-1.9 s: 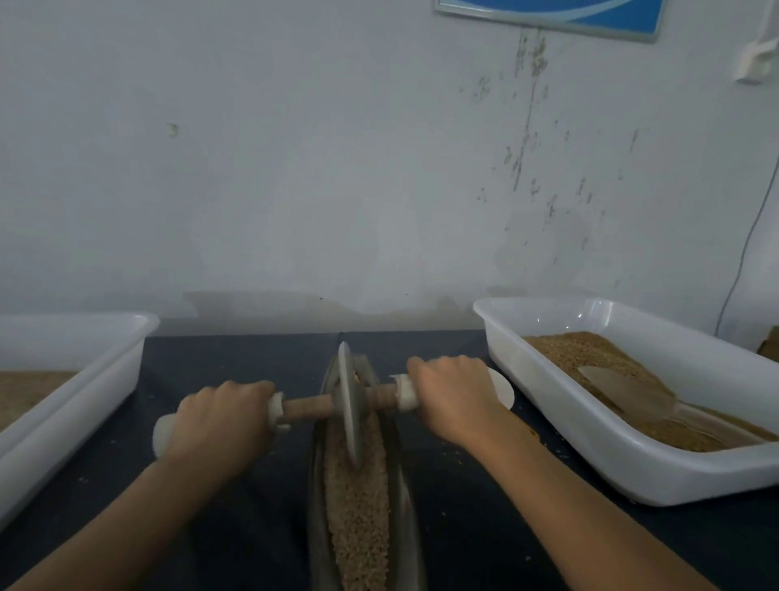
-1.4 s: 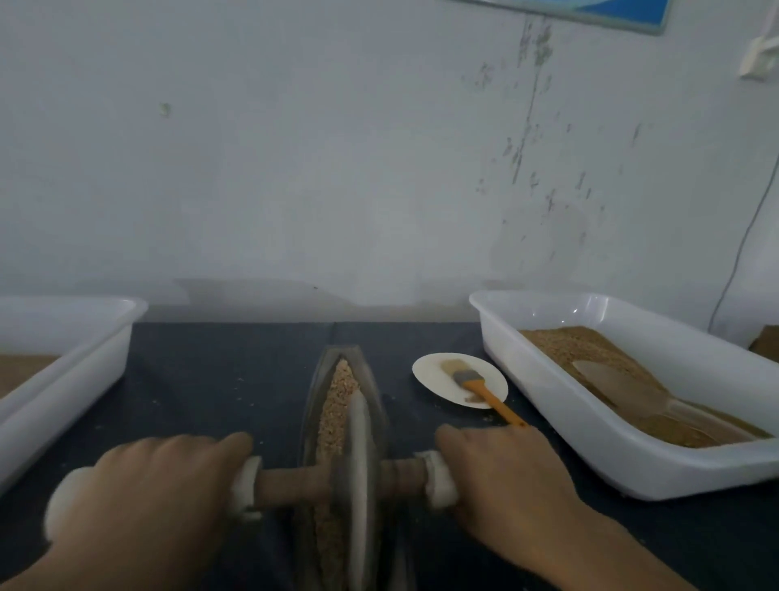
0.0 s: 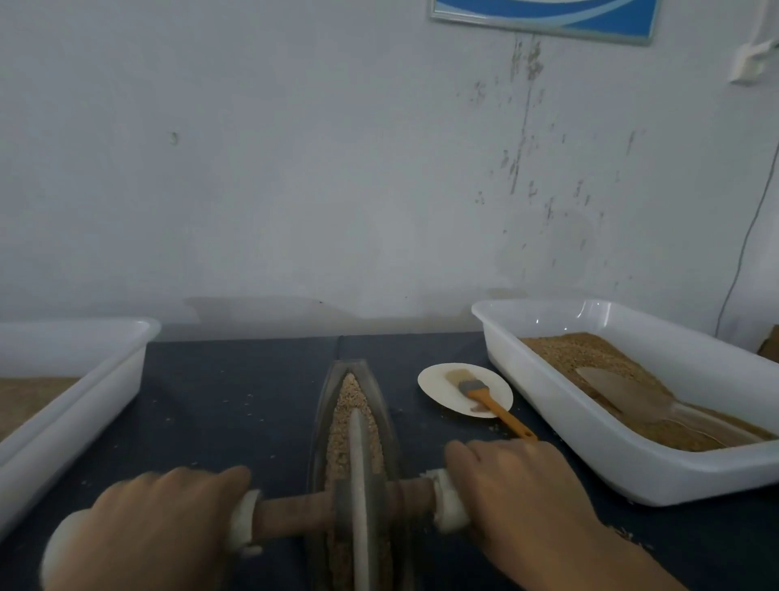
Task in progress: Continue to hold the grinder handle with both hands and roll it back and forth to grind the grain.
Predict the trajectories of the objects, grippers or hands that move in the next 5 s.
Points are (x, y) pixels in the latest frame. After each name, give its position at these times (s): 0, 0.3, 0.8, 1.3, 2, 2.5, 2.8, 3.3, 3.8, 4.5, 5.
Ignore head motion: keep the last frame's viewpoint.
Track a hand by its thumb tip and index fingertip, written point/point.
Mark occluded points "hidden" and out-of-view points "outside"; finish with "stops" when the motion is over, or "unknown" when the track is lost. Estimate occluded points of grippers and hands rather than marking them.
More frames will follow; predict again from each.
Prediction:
metal grinding wheel with wrapped wooden handles: (358, 506) (350, 427) (372, 497) (356, 420) (344, 401) (365, 437) (362, 421) (360, 457) (354, 433) (356, 419) (343, 473)
left hand: (270, 514)/(253, 480) (280, 437)/(263, 430) (259, 495)/(229, 496) (276, 429)/(261, 423) (278, 419)/(264, 418) (281, 441)/(267, 430) (277, 426)/(267, 418) (287, 462)/(263, 450) (283, 443)/(269, 437) (286, 423)/(274, 416) (282, 523)/(271, 519)
right hand: (446, 508)/(437, 472) (420, 428)/(419, 403) (452, 511)/(465, 492) (422, 423)/(429, 406) (417, 398)/(414, 381) (416, 443)/(427, 429) (416, 431)/(424, 417) (426, 458)/(432, 440) (415, 433)/(417, 410) (409, 418)/(414, 400) (411, 445)/(402, 424)

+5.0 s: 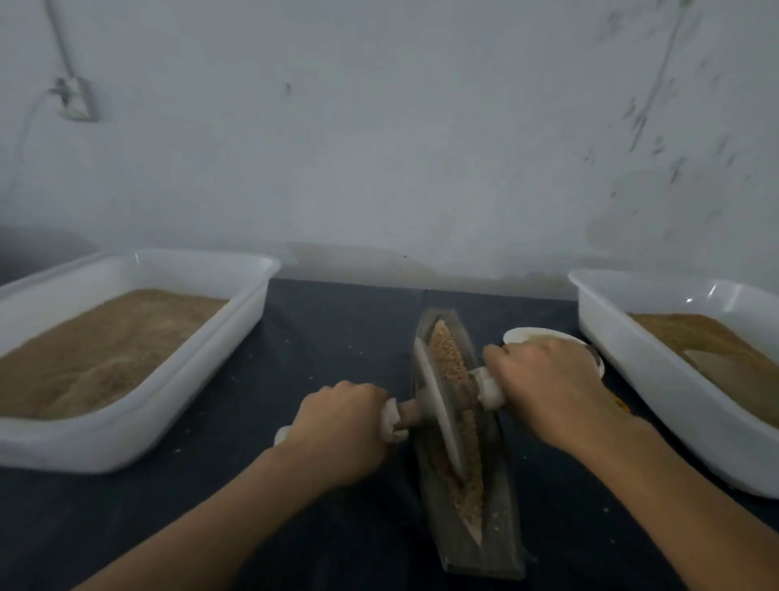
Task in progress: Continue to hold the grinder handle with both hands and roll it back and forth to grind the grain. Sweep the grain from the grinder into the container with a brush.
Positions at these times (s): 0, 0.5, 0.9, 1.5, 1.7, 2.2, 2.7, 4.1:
metal grinding wheel with wrapped wooden handles: (439, 405) (446, 347) (472, 426) (439, 387) (409, 382) (331, 344) (314, 346) (330, 350)
brush with orange handle: (598, 358) (598, 358) (598, 358) (598, 358) (598, 358) (598, 358) (598, 358) (512, 365)
left hand: (386, 435)/(378, 429) (395, 350)/(397, 341) (387, 432)/(397, 402) (373, 402)/(369, 400) (355, 419)/(354, 414) (319, 413)/(313, 413) (322, 405)/(310, 408) (317, 406)/(291, 391)
right hand: (503, 392)/(497, 372) (495, 350)/(499, 336) (525, 454)/(538, 431) (522, 369)/(514, 348) (492, 340)/(473, 314) (535, 373)/(538, 349) (525, 401)/(517, 405) (481, 412)/(490, 451)

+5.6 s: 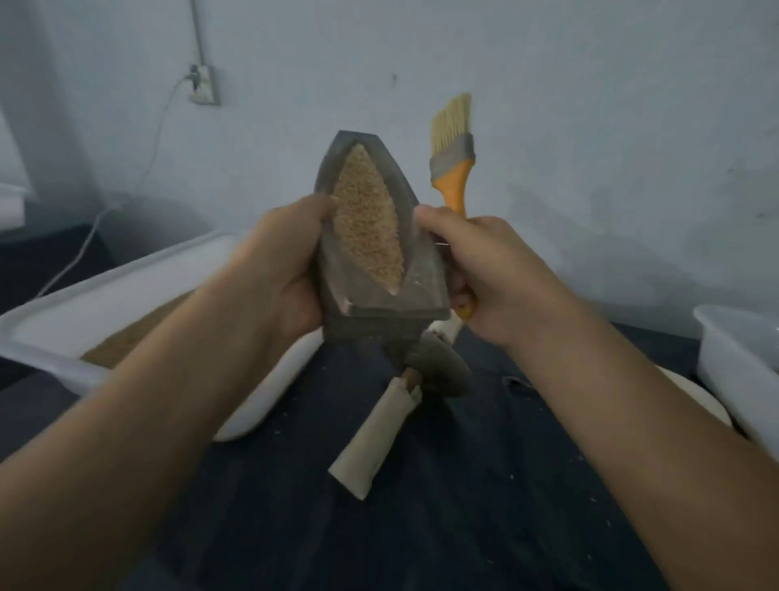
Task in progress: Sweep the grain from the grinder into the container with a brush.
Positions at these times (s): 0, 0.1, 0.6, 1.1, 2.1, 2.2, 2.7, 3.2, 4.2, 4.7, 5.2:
boat-shaped metal grinder trough: (372, 234) (318, 214) (193, 239) (204, 250) (239, 209) (240, 222) (247, 230) (240, 217) (255, 170) (242, 162) (235, 147)
brush with orange handle: (454, 189) (445, 187) (292, 251) (294, 283) (298, 220) (308, 199) (249, 281) (227, 318) (271, 279) (286, 325) (377, 255)
left hand: (345, 207)/(373, 214) (290, 192)/(316, 196) (175, 225)/(182, 197) (187, 242)/(172, 194) (208, 245)/(198, 184) (212, 250)/(207, 190) (222, 256)/(225, 201) (211, 239)/(206, 181) (227, 205)/(212, 144) (220, 196)/(198, 131) (205, 158)/(176, 96)
right hand: (417, 214)/(417, 243) (408, 207)/(401, 240) (329, 275)/(317, 294) (317, 296)/(305, 302) (310, 240)/(310, 208) (314, 222)/(314, 198) (274, 289)/(247, 282) (260, 322)/(230, 320) (311, 284)/(258, 273) (326, 324)/(285, 320) (418, 271)/(364, 248)

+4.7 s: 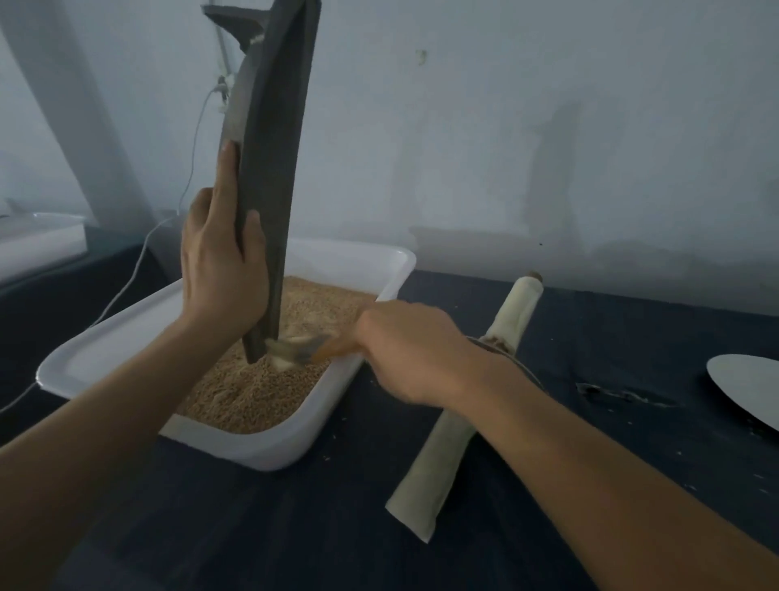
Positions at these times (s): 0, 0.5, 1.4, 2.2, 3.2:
metal grinding wheel with wrapped wooden handles: (481, 372) (481, 372) (481, 372) (481, 372) (637, 368)
boat-shaped metal grinder trough: (267, 171) (257, 154) (755, 528) (727, 547) (739, 560)
brush with orange handle: (329, 349) (429, 266) outside outside hidden
left hand: (248, 211)/(218, 142) (228, 171)/(191, 105) (694, 457)/(667, 400) (661, 476)/(707, 467) (546, 416)/(554, 387)
right hand: (373, 341)/(328, 338) (478, 277)/(412, 257) outside outside outside/(752, 310)

